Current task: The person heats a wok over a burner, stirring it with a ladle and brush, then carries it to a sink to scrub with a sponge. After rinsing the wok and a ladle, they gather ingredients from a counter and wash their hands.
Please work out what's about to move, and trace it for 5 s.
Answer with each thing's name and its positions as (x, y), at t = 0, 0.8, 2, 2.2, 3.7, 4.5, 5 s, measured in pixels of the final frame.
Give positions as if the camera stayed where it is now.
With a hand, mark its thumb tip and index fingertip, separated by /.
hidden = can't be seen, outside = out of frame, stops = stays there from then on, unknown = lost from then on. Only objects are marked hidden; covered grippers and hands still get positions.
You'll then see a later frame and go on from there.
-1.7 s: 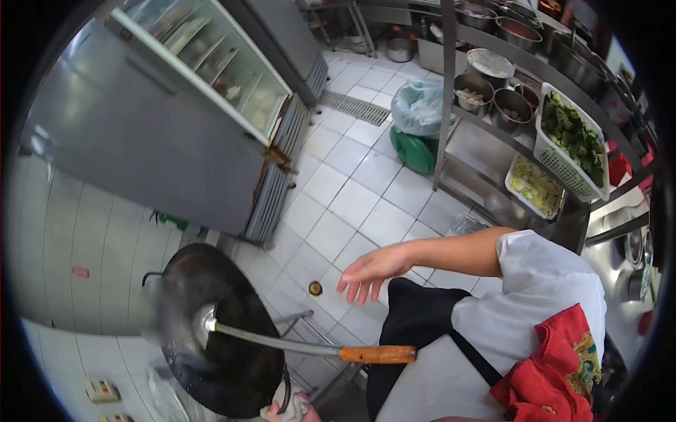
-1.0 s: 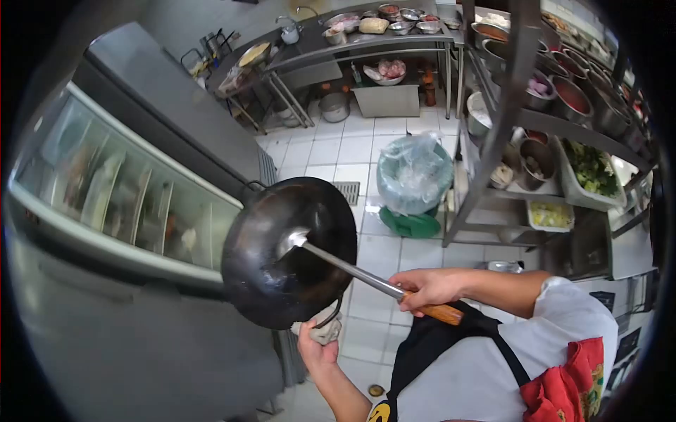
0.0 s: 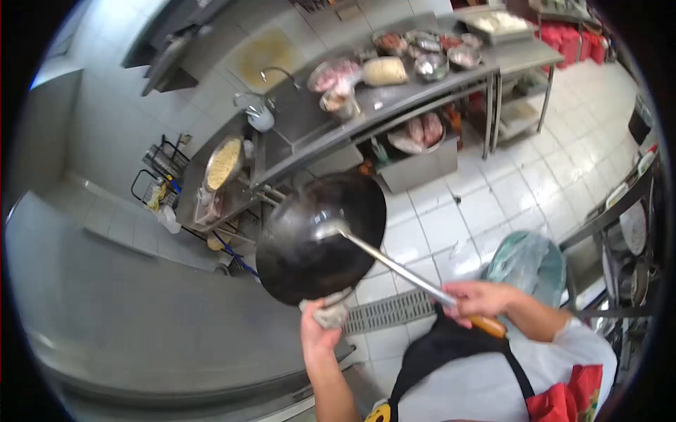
black wok: (320, 241) (291, 139) hidden hidden hidden hidden hidden
steel ladle with wooden handle: (401, 270) (293, 136) hidden hidden hidden hidden hidden
grey-white rag: (327, 313) (269, 152) hidden hidden hidden hidden hidden
left hand: (319, 301)/(330, 294) (265, 147)/(274, 147) (374, 188)/(376, 192) (394, 207)/(396, 210) unknown
right hand: (451, 317)/(433, 306) (292, 147)/(291, 146) (370, 210)/(373, 210) (414, 258)/(418, 255) outside unknown

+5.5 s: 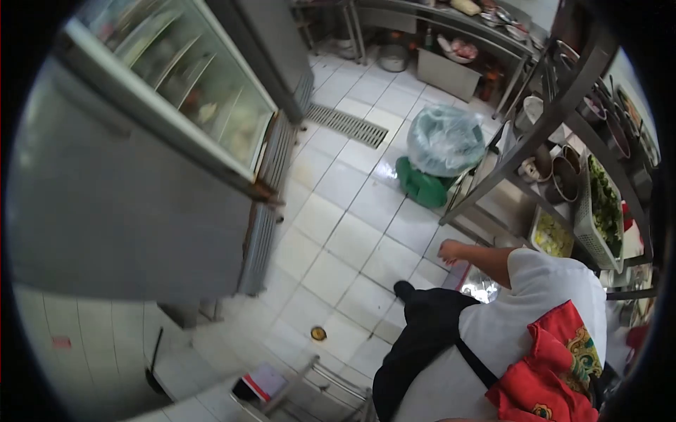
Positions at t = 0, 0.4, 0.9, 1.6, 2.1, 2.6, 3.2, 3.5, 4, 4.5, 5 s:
plastic bag of pale noodles: (465, 6) (465, 6) (465, 6) (465, 6) (465, 6) (466, 7) (545, 33) (542, 43) (544, 49) stops
left hand: (300, 387)/(300, 386) (273, 272)/(275, 276) (264, 118)/(265, 120) (345, 8)/(344, 9) outside outside outside outside outside outside outside
right hand: (438, 257)/(440, 258) (392, 149)/(395, 153) (427, 140)/(427, 146) (424, 1)/(426, 5) outside outside (531, 12)/(538, 14) (519, 15)/(524, 17) outside outside outside

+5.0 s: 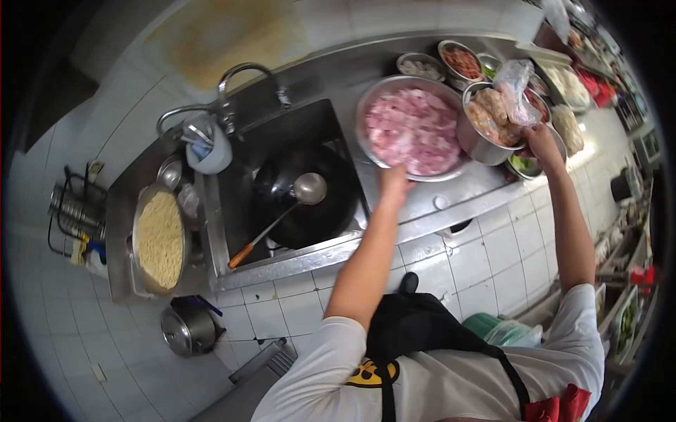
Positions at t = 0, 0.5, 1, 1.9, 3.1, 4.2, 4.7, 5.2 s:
steel ladle with wooden handle: (280, 217) (280, 217) (280, 217) (280, 217) (287, 214) (260, 218) (263, 206) (270, 190)
large steel bowl of raw pork: (414, 129) (437, 131) stops
steel pot of bagged meat: (493, 121) (461, 107) stops
blue sponge: hidden hidden hidden (220, 166) (321, 177) (267, 185) (288, 192) (271, 211)
left hand: (406, 163)/(397, 152) (203, 148)/(197, 145) (197, 144)/(193, 143) (210, 168)/(208, 172) (285, 225)/(283, 233) (261, 232)/(256, 236) (272, 211)/(269, 222) (257, 218)/(263, 233)
right hand: (522, 130)/(519, 136) (487, 116)/(489, 120) (294, 103)/(304, 89) (223, 167)/(222, 145) (318, 174)/(319, 171) (273, 182)/(266, 184) (285, 179)/(284, 184) (273, 200)/(270, 203)

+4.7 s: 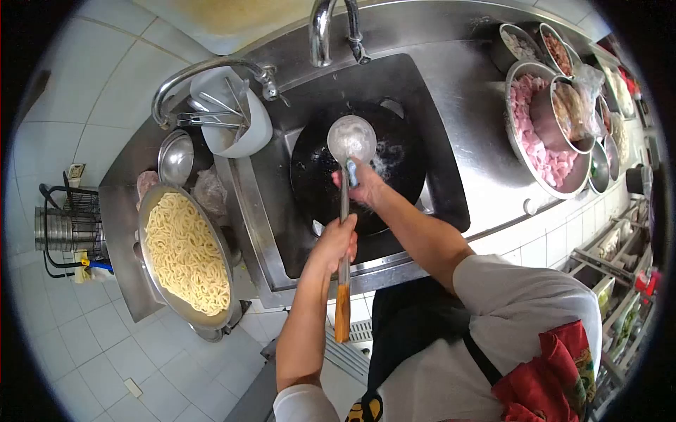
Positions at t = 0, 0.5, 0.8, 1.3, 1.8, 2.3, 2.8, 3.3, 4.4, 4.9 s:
black wok: (357, 169) (357, 169) (357, 169) (357, 169) (357, 169) (357, 169) (357, 169) (353, 171) (338, 175) (342, 171)
steel ladle with wooden handle: (344, 211) (350, 186) (349, 184) (354, 176) (350, 220) (422, 172) (499, 134) stops
blue sponge: (352, 173) (336, 203) (331, 212) (360, 233) (350, 159) (491, 159) (395, 153) (366, 193) (321, 124) (346, 127)
left hand: (355, 216)/(353, 231) (333, 225)/(340, 243) (316, 210)/(321, 221) (358, 193)/(366, 204) (355, 247)/(348, 254) (428, 215)/(424, 226) (411, 211)/(408, 203) (313, 218)/(321, 220) (292, 202)/(304, 210) (292, 201)/(303, 209)
right hand: (348, 155)/(346, 161) (339, 188)/(334, 192) (325, 205)/(320, 211) (356, 222)/(357, 245) (340, 161)/(336, 171) (476, 155)/(477, 146) (390, 168)/(393, 133) (360, 200)/(365, 192) (319, 140)/(316, 127) (349, 138)/(348, 120)

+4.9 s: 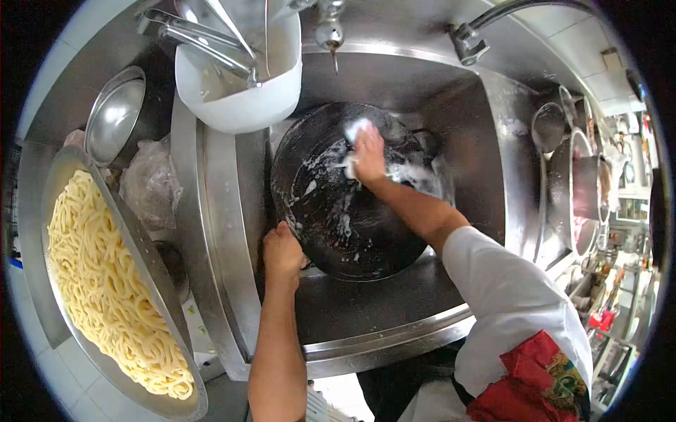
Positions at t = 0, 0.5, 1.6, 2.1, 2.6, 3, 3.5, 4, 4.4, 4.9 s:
blue sponge: (358, 132) (333, 117) (304, 227) (312, 241) (385, 208) (350, 210) (343, 223) (365, 221) (406, 165) (343, 228)
left hand: (280, 222)/(295, 237) (283, 223)/(296, 238) (277, 220)/(291, 236) (283, 223)/(292, 236) (285, 224)/(292, 237) (284, 223)/(291, 232) (285, 223)/(293, 228) (283, 227)/(297, 235) (285, 228)/(299, 238) (285, 235)/(297, 245)
right hand: (358, 147)/(364, 125) (344, 132)/(350, 115) (308, 228)/(304, 219) (344, 260)/(336, 248) (382, 212)/(373, 199) (360, 224)/(349, 205) (352, 232)/(340, 212) (369, 240)/(354, 217) (401, 191)/(396, 167) (352, 235)/(342, 221)

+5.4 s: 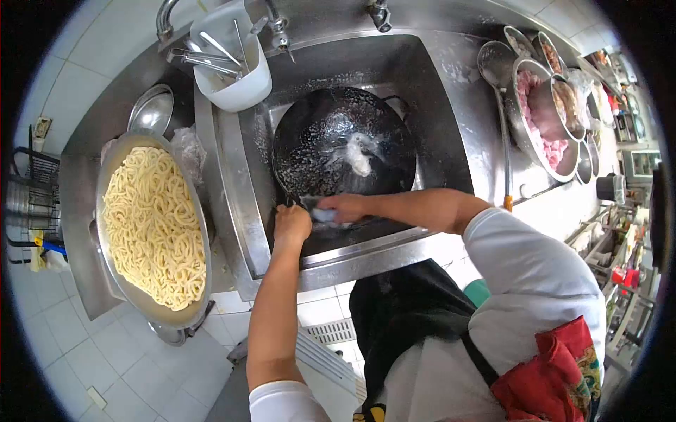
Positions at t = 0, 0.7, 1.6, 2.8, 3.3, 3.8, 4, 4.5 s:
black wok: (343, 153) (363, 155) (350, 140) (369, 122) (357, 117) (355, 114) (351, 120) (371, 142)
blue sponge: (324, 214) (449, 89) (382, 70) (322, 179) (350, 180) (331, 185) (360, 203) (339, 94)
left hand: (300, 218)/(295, 215) (353, 74)/(327, 95) (279, 108)/(265, 124) (343, 31)/(321, 53) (330, 22)/(299, 38) (329, 20)/(302, 36) (328, 18)/(304, 33) (318, 54)/(315, 78)
right hand: (338, 221)/(320, 210) (457, 128)/(458, 91) (394, 88)/(385, 73) (330, 207)/(317, 196) (373, 195)/(363, 185) (353, 210)/(340, 198) (378, 213)/(371, 208) (357, 115)/(346, 109)

